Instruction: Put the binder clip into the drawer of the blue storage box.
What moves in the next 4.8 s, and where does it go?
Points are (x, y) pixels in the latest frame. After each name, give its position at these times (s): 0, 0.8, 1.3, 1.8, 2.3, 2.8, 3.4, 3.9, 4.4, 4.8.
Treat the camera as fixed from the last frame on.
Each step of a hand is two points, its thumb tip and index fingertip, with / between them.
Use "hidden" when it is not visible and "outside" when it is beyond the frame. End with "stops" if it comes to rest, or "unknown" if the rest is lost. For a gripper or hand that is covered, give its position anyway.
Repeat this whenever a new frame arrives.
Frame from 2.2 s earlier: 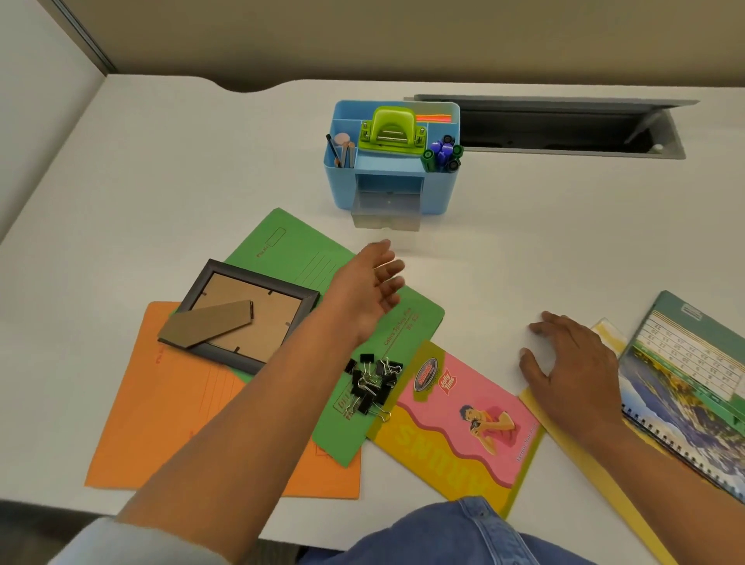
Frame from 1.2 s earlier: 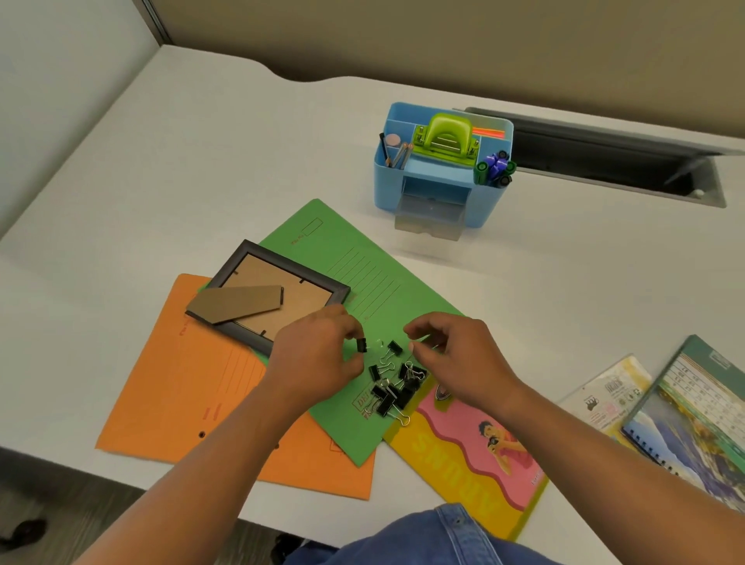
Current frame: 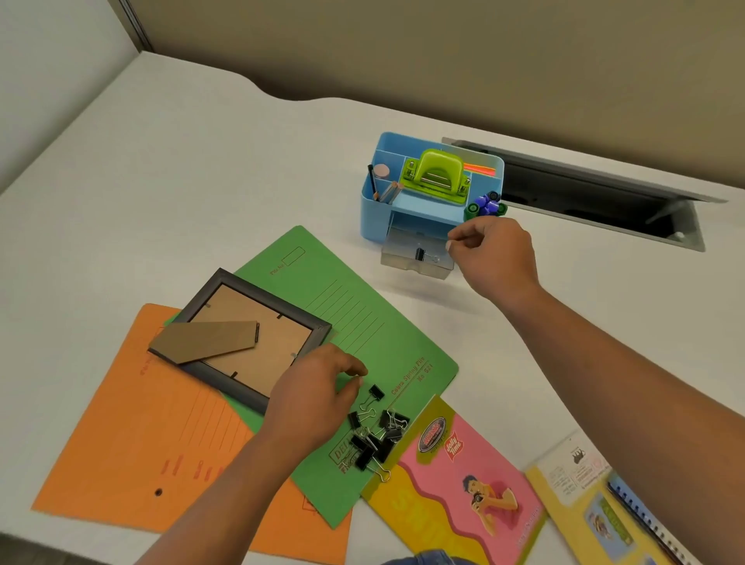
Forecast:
black binder clip: (376, 393) (379, 394) (396, 345) (424, 264) (416, 255) (407, 253) stops
black binder clip: (354, 421) (354, 421) (354, 421) (354, 421) (354, 421) (354, 421) (364, 408) (378, 352) (434, 238) (434, 257)
left hand: (362, 373)/(367, 361) (399, 392)/(374, 379) (395, 330)/(391, 339) (380, 328)/(378, 319) (356, 369)/(358, 361) (345, 414)/(382, 394) (361, 407)/(360, 395) (375, 370)/(380, 359) (365, 375)/(359, 358) (363, 404)/(365, 390)
right hand: (452, 239)/(448, 234) (417, 381)/(413, 378) (404, 365)/(403, 352) (442, 271)/(438, 266) (436, 241)/(429, 232) (444, 335)/(442, 337) (412, 379)/(406, 368) (398, 349)/(397, 349) (458, 234)/(454, 248) (454, 281)/(449, 285)

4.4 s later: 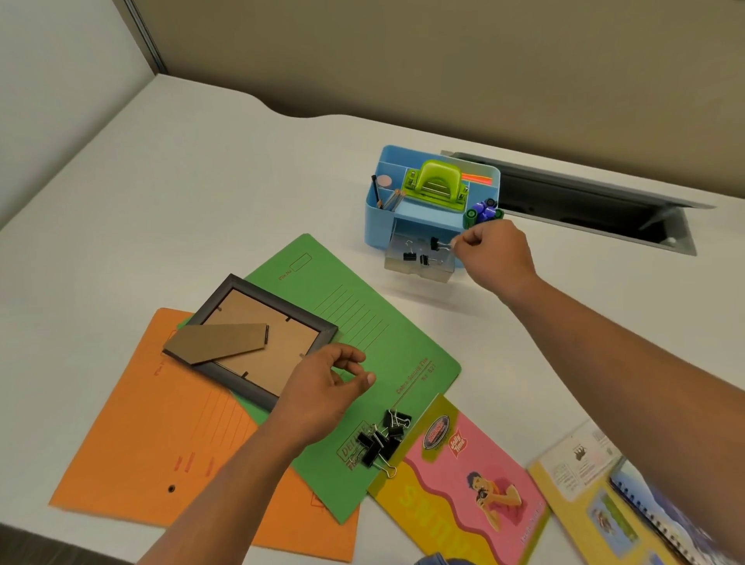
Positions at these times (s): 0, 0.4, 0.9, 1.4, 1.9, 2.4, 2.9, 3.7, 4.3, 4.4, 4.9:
black binder clip: (435, 243) (436, 261) stops
black binder clip: (365, 440) (365, 440) (365, 440) (367, 435) (379, 401) (432, 286) (403, 251) stops
black binder clip: hidden hidden hidden hidden hidden (382, 434) (382, 434) (382, 434) (384, 414) (382, 408) (401, 379)
left hand: (371, 373)/(365, 356) (369, 401)/(371, 388) (367, 460)/(352, 435) (366, 438)/(366, 411) (384, 410)/(379, 388) (391, 372)/(383, 343) (361, 397)/(361, 377) (387, 417)/(397, 394) (393, 405)/(372, 399) (394, 399)/(369, 397) (404, 385)/(389, 366)
right hand: (458, 238)/(454, 252) (455, 283)/(450, 287) (428, 388)/(425, 394) (427, 402)/(425, 409) (406, 400)/(402, 394) (431, 291)/(432, 282) (421, 242)/(417, 237) (432, 392)/(429, 392) (430, 394)/(427, 391) (430, 392)/(426, 389) (417, 360)/(415, 358)

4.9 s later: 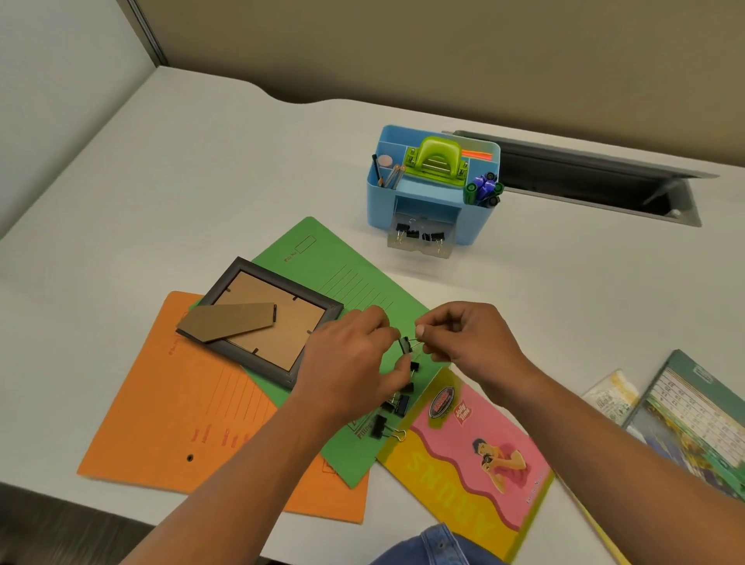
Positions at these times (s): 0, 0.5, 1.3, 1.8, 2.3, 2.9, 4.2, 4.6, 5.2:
black binder clip: (405, 345) (439, 222) (414, 227) stops
black binder clip: (414, 366) (414, 366) (414, 366) (413, 376) (420, 367) (441, 225) (435, 235) stops
black binder clip: (407, 387) (407, 387) (407, 387) (407, 387) (407, 387) (407, 387) (407, 394) (414, 374) (410, 338)
left hand: (409, 354)/(394, 337) (387, 355)/(380, 342) (383, 394)/(383, 373) (386, 382)/(385, 364) (368, 375)/(380, 347) (370, 378)/(378, 346) (375, 374)/(381, 347) (388, 351)/(392, 332) (398, 327)/(394, 323)
right hand: (420, 330)/(418, 329) (449, 224)/(453, 218) (428, 366)/(404, 359) (423, 370)/(401, 353) (424, 372)/(414, 357) (439, 231)/(446, 220) (407, 388)/(416, 374) (411, 377)/(413, 363) (410, 347)/(406, 325)

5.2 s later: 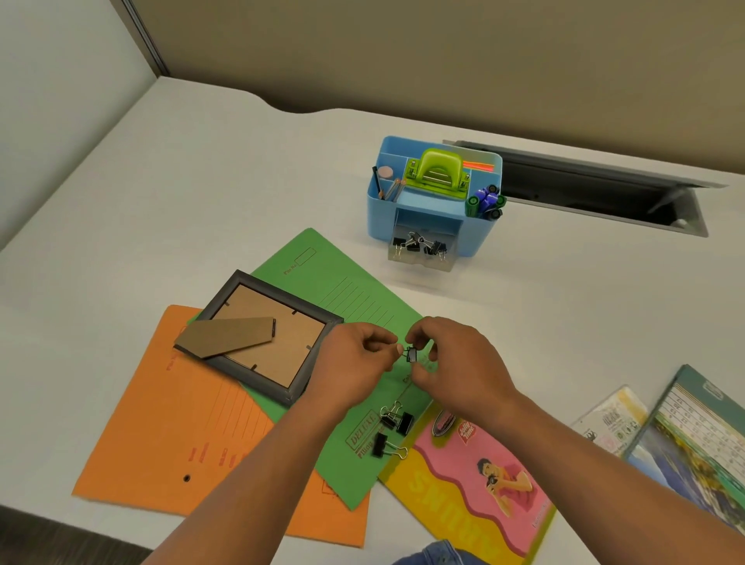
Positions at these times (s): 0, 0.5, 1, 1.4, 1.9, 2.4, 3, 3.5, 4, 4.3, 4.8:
black binder clip: (411, 354) (429, 243) (414, 242) (414, 242) (414, 242) (414, 242) hidden hidden hidden hidden hidden
black binder clip: (404, 424) (404, 424) (404, 424) (404, 424) (402, 411) (441, 273) (441, 226) stops
black binder clip: (388, 422) (388, 422) (388, 422) (388, 422) (388, 422) (388, 422) (385, 411) (388, 402) (401, 250) (406, 237) (406, 237)
left hand: (399, 344)/(395, 339) (419, 239)/(420, 239) (384, 365)/(386, 349) (391, 418)/(392, 395) (384, 401)/(386, 392) (369, 385)/(371, 372) (393, 403)/(383, 383) (396, 401)/(387, 386) (410, 254)/(409, 244) (403, 229)/(400, 214) (389, 466)/(387, 414)
right hand: (412, 364)/(407, 342) (434, 334)/(443, 313) (428, 367)/(419, 357) (411, 400)/(402, 387) (395, 419)/(400, 404) (440, 283)/(442, 264) (439, 309)/(441, 299) (426, 383)/(421, 372) (426, 405)/(422, 404) stops

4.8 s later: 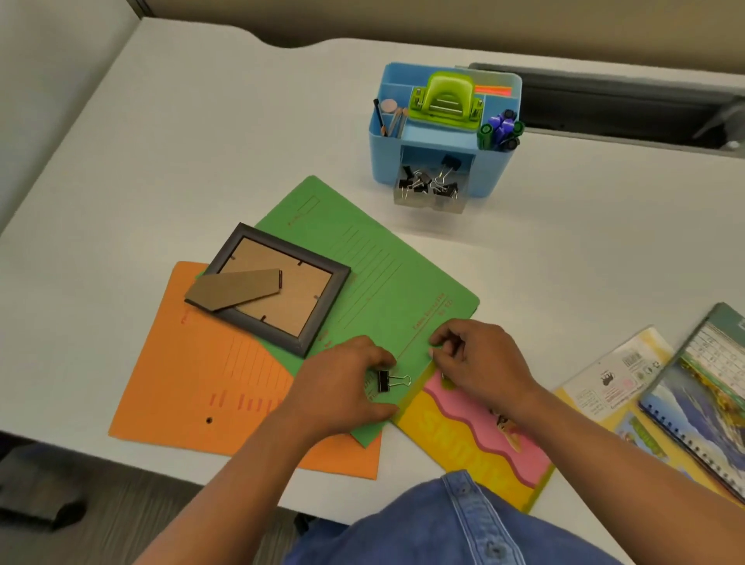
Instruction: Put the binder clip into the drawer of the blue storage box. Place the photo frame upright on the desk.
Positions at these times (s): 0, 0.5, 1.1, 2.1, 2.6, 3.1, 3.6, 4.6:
translucent plastic drawer: (430, 190) (430, 190) (430, 190) (430, 190) (430, 179) (435, 164) stops
black binder clip: (383, 381) (380, 358) (409, 285) (433, 166) hidden hidden hidden hidden
left hand: (398, 407)/(396, 359) (388, 363)/(381, 348) (414, 295)/(400, 274) (436, 252)/(422, 191) (457, 238)/(432, 184) (468, 217)/(443, 151) (465, 218)/(446, 149) (312, 336)/(297, 306)
right hand: (431, 350)/(431, 345) (425, 345)/(424, 341) (425, 291)/(420, 281) (478, 271)/(478, 276) (481, 281)/(483, 285) (481, 281)/(483, 286) (480, 283)/(483, 287) (431, 291)/(434, 267)

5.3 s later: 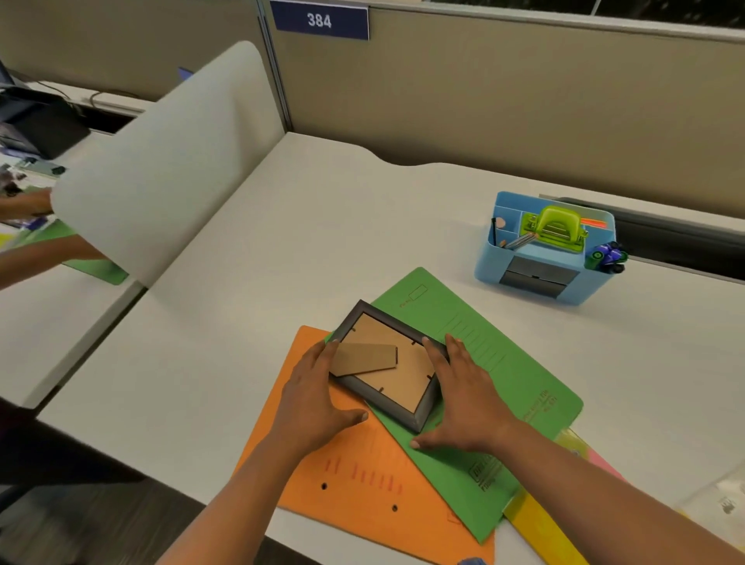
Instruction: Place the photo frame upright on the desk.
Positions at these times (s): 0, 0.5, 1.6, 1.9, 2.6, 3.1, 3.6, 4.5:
dark wooden photo frame: (385, 363) (374, 348) (391, 266) (391, 254) (395, 231) (363, 203) (357, 206) (338, 208)
left hand: (370, 410)/(331, 333) (385, 408)/(390, 362) (318, 253)/(348, 292) (318, 225)/(367, 260) (326, 208)/(369, 213) (302, 186)/(348, 196) (307, 180)/(344, 189) (291, 181)/(318, 191)
right hand: (408, 444)/(428, 335) (397, 411)/(403, 316) (415, 223)/(399, 210) (412, 208)/(398, 199) (413, 189)/(398, 181) (374, 163)/(364, 159) (365, 171)/(356, 166) (372, 224)/(376, 214)

